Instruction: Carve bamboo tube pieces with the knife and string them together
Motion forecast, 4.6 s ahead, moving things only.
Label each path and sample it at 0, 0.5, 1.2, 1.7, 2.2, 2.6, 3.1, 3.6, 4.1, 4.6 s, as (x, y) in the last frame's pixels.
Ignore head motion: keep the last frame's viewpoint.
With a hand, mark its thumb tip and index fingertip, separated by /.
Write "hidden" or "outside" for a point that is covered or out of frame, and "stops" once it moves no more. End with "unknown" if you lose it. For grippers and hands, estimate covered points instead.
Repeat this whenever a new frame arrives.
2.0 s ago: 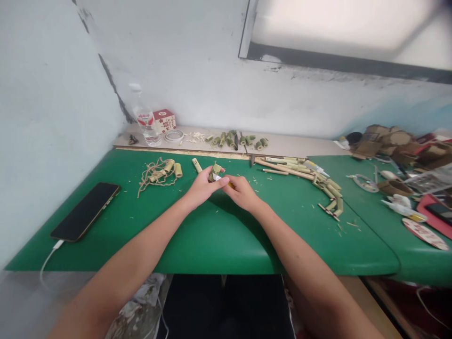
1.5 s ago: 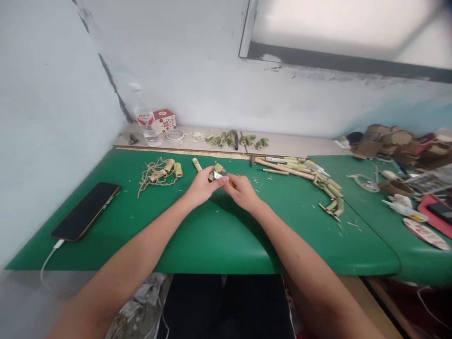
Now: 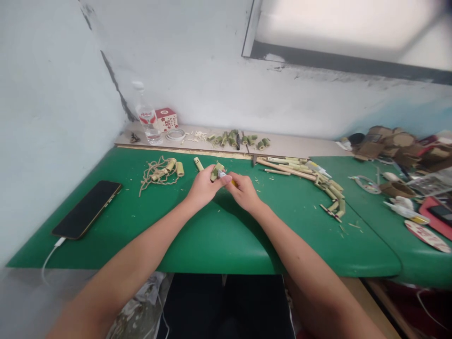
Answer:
right hand: (221, 178)/(231, 188) (220, 183)/(228, 192) (221, 183)/(224, 189) (221, 181)/(226, 189) (220, 183)/(222, 189) (218, 179)/(221, 186) (220, 179)/(226, 189) (220, 182)/(228, 192) (220, 182)/(222, 188) (222, 181)/(230, 190)

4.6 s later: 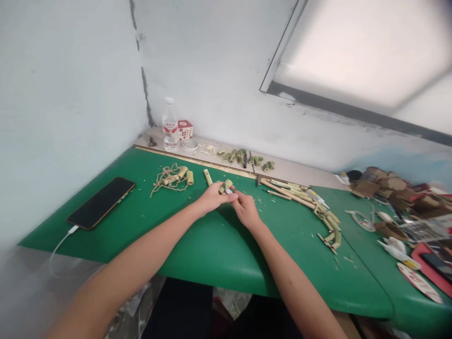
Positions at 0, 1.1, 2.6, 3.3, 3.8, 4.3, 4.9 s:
left hand: (241, 197)/(234, 190) (244, 196)/(234, 190) (243, 198)/(235, 190) (244, 195)/(233, 191) (244, 191)/(232, 191) (224, 185)/(231, 186) (227, 182)/(225, 177)
right hand: (228, 196)/(234, 205) (229, 194)/(233, 203) (227, 196)/(230, 207) (227, 194)/(227, 201) (230, 190)/(235, 201) stops

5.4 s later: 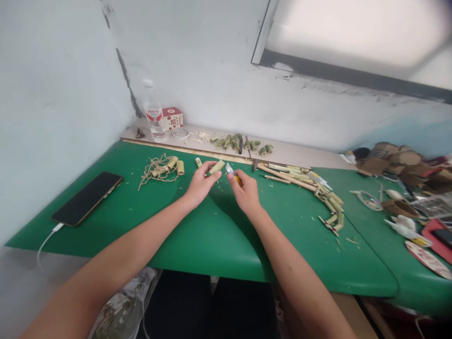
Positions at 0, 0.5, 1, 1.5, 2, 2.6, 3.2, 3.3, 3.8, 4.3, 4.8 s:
short green bamboo tube: (217, 168) (220, 166) (222, 167) (223, 167) (225, 167) (222, 167) (225, 167) (226, 170) (223, 170) stops
yellow utility knife: (235, 176) (231, 181) (233, 180) (233, 181) (252, 167) (239, 175) (240, 174) (242, 172) (240, 172) (241, 178) (238, 179)
left hand: (222, 172)/(220, 165) (219, 168)/(221, 165) (223, 171)/(222, 167) (224, 171)/(223, 166) (227, 174)/(226, 165) (223, 175)/(220, 167) (223, 173)/(222, 166) (224, 174)/(224, 167) (221, 174)/(223, 166) (219, 178)/(224, 171) (224, 181)/(219, 173)
right hand: (227, 173)/(230, 182) (222, 178)/(226, 187) (224, 175)/(230, 186) (224, 176)/(232, 188) (248, 163)/(248, 177) (233, 171)/(236, 184) (235, 169)/(236, 184) (238, 167)/(238, 182) (235, 170)/(232, 175) (230, 172)/(228, 171) (221, 180)/(228, 171)

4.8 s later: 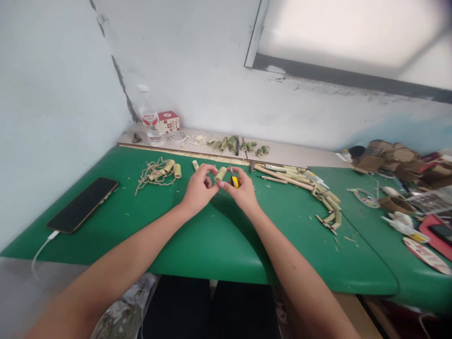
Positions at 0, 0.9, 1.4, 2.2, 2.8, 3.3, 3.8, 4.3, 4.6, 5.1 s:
short green bamboo tube: (220, 175) (236, 167) (239, 165) (237, 166) (236, 166) (236, 166) (236, 166) (234, 170) (225, 178) (227, 177)
yellow utility knife: (234, 181) (247, 177) (250, 176) (248, 176) (248, 176) (248, 176) (247, 176) (241, 189) (237, 194) (239, 193)
left hand: (220, 183)/(216, 175) (212, 166)/(207, 162) (211, 166)/(196, 151) (189, 155)/(209, 151) (189, 155)/(213, 151) (186, 155)/(208, 148) (186, 154)/(206, 146) (188, 155)/(209, 149) (190, 157)/(215, 153) (188, 155)/(210, 151)
right hand: (217, 182)/(225, 173) (233, 168)/(238, 167) (237, 166)/(242, 165) (235, 167)/(240, 166) (233, 167)/(239, 166) (233, 167)/(239, 167) (233, 167)/(239, 167) (243, 168)/(228, 176) (234, 179)/(221, 182) (235, 176)/(224, 180)

